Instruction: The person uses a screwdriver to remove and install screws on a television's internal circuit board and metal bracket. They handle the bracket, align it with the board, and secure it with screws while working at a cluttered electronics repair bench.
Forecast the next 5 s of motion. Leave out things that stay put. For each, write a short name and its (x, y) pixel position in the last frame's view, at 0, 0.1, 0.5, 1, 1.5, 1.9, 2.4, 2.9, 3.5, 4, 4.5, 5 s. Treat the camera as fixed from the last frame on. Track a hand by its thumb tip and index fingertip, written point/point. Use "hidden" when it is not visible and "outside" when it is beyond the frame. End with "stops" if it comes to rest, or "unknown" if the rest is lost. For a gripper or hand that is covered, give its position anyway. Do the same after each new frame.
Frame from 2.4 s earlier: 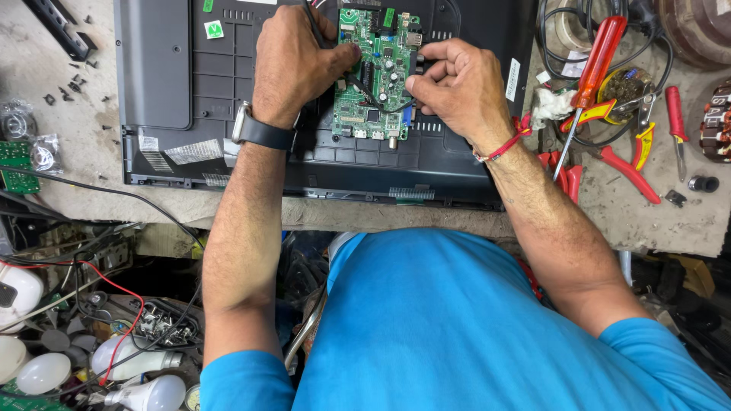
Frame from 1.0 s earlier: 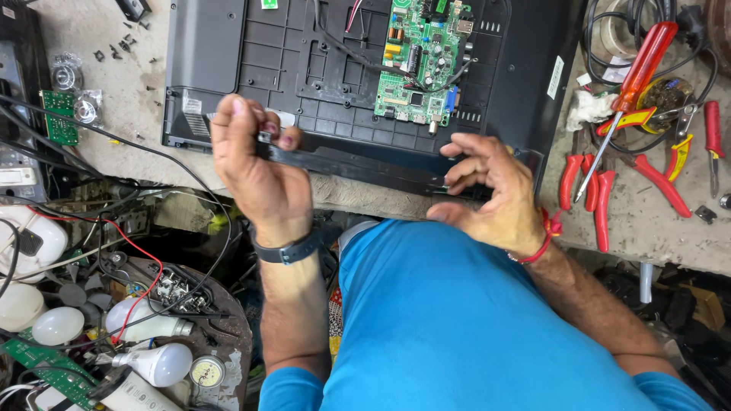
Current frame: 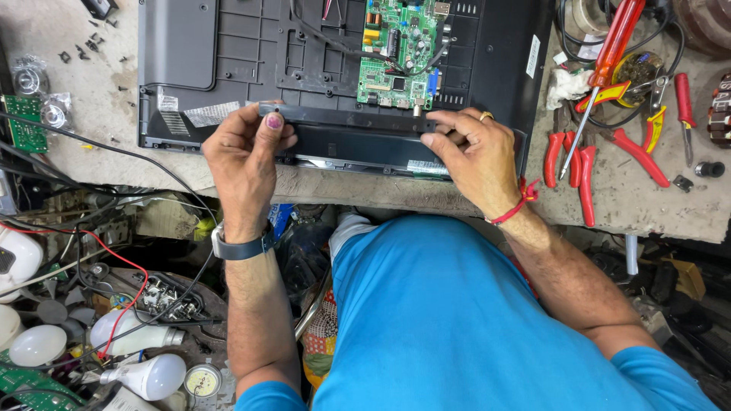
long black bracket: (348, 119) (345, 111) (345, 106) (354, 105) (360, 104) (363, 102) (364, 155) (358, 121) (355, 108) (316, 108) (344, 109) (344, 109)
left hand: (277, 114)/(276, 105) (273, 109)/(272, 96) (277, 103)/(253, 72) (277, 99)/(267, 69) (281, 100)/(262, 63) (276, 94)/(261, 63) (272, 132)/(266, 112) (275, 112)/(266, 95) (272, 100)/(256, 91) (201, 111)/(193, 93) outside outside
right hand: (427, 138)/(431, 118) (424, 128)/(431, 117) (419, 121)/(425, 113) (423, 116)/(430, 112) (423, 115)/(429, 88) (422, 119)/(427, 89) (425, 161)/(437, 127) (419, 128)/(426, 112) (424, 119)/(431, 98) (464, 100)/(482, 80) (552, 97)/(566, 98) (581, 107)/(589, 107)

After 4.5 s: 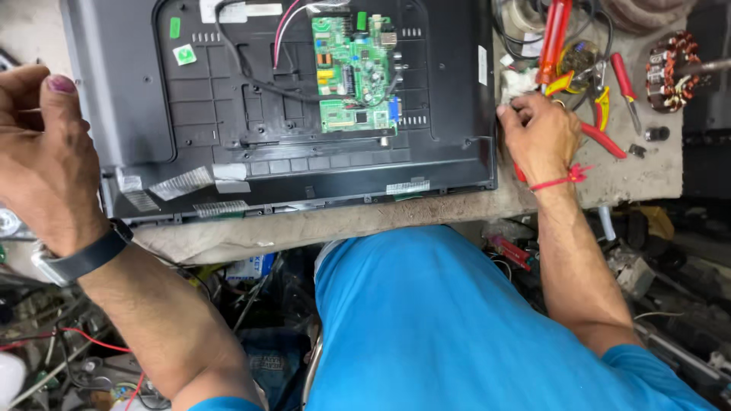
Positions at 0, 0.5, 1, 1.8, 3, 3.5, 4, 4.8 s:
red-handled screwdriver: (548, 66) (536, 79) (532, 93) (521, 131) (328, 287) (263, 281) (165, 287) (22, 330)
left hand: (59, 95)/(58, 89) (193, 24)/(179, 40) outside unknown
right hand: (506, 109)/(518, 107) (533, 112)/(540, 110) (582, 131)/(572, 136) (551, 123)/(553, 120) (381, 225)/(408, 213) (341, 228)/(362, 216) (285, 224)/(312, 207) (235, 262)/(246, 235)

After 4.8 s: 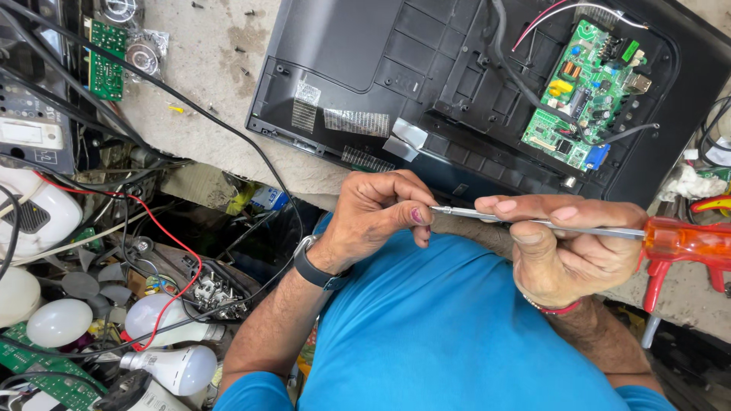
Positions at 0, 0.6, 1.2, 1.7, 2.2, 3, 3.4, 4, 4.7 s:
long black bracket: (503, 144) (503, 144) (503, 144) (503, 144) (489, 141) (473, 136) (462, 132) (462, 133) (456, 132)
red-handled screwdriver: (645, 236) (638, 235) (632, 196) (669, 176) (658, 176) (575, 159) (554, 142) (544, 147) (527, 131)
small black screw: (433, 208) (442, 193) (440, 182) (469, 154) (463, 145) (434, 133) (427, 134) (421, 136) (417, 138)
left hand: (421, 210)/(430, 207) (431, 197)/(438, 195) (441, 197)/(438, 178) (423, 144)/(416, 104) (427, 120)/(427, 111) (424, 121)/(424, 111) (422, 116)/(420, 112) (421, 119)/(417, 114) (421, 123)/(417, 115)
right hand: (528, 220)/(568, 202) (523, 215)/(565, 197) (517, 192)/(548, 175) (561, 161)/(588, 156) (542, 156)/(578, 147) (481, 143)/(506, 132) (464, 137)/(495, 127) (460, 138)/(480, 118) (451, 128)/(465, 119)

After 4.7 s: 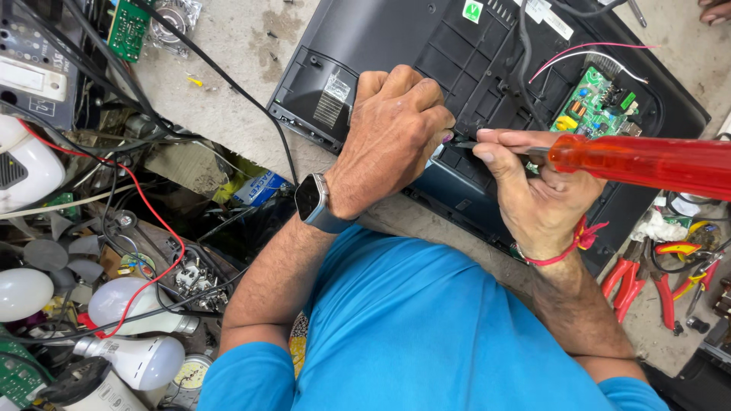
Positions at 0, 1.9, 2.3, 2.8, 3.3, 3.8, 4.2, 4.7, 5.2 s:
long black bracket: (471, 146) (509, 162) (509, 162) (509, 162) (509, 162) (509, 162) (509, 162) (503, 166) (510, 169)
red-handled screwdriver: (562, 153) (555, 160) outside (671, 374) (667, 354) outside (719, 314) (721, 318) (703, 304)
small black screw: hidden hidden (495, 223) (510, 264) (505, 272) (594, 248) (586, 234) (589, 237) (585, 230)
left hand: (452, 130)/(448, 122) outside (485, 216)/(496, 212) (490, 252)/(499, 252) (492, 269)/(498, 262) (500, 270)/(509, 243) (536, 241)/(565, 230) (544, 213)/(577, 200) (544, 216)/(579, 200)
right hand: (486, 140)/(503, 133) (487, 149)/(500, 143) (616, 278)/(646, 272) (571, 308)/(596, 309) (574, 312)/(591, 302) (661, 294)/(664, 293) (647, 260)/(641, 255) (647, 264)/(655, 264) (629, 253)/(644, 258)

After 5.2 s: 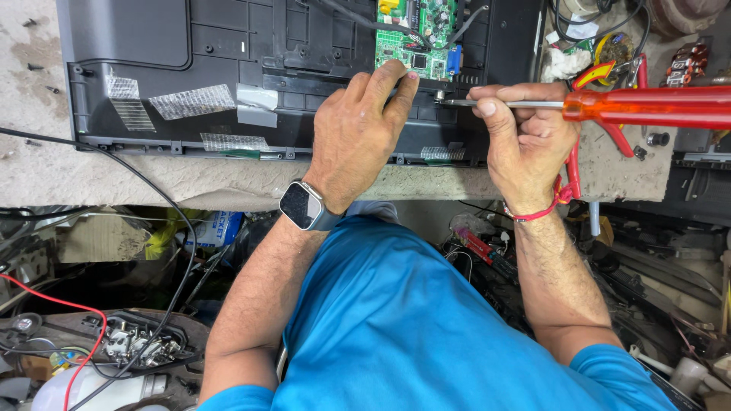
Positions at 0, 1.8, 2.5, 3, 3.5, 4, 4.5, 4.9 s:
red-handled screwdriver: (573, 106) (602, 171) (573, 213) (581, 189) (572, 113) (546, 109) stops
small black screw: hidden hidden (385, 187) (420, 169) (437, 104) stops
right hand: (487, 99)/(503, 95) (511, 159)/(527, 153) (465, 204)/(486, 187) (488, 178)/(507, 168) (489, 102)/(505, 103) (466, 104)/(484, 99) (474, 86)/(493, 81) (475, 89)/(491, 85)

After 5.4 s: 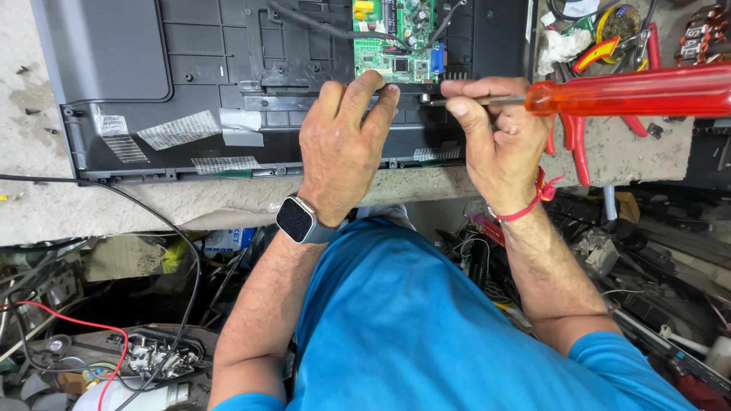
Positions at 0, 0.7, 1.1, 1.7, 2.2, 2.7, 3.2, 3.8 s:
long black bracket: (322, 99) (320, 99) (325, 102) (367, 97) stops
red-handled screwdriver: (540, 98) (534, 115) (545, 81) (561, 16) stops
green TV circuit board: (395, 30) (395, 30) (395, 30) (400, 9) (393, 19) (379, 29) (371, 31) (392, 35)
left hand: (388, 112)/(392, 88) (389, 108)/(392, 83) (399, 110)/(399, 79) (381, 43)/(357, 24) (377, 49)/(347, 11) (390, 39)/(367, 17) (387, 33)/(371, 18) (383, 53)/(358, 30)
right hand: (452, 103)/(472, 93) (448, 99)/(469, 94) (479, 91)/(489, 87) (588, 16)/(598, 7) (444, 4)/outside (452, 4)/outside (452, 2)/outside (452, 16)/outside

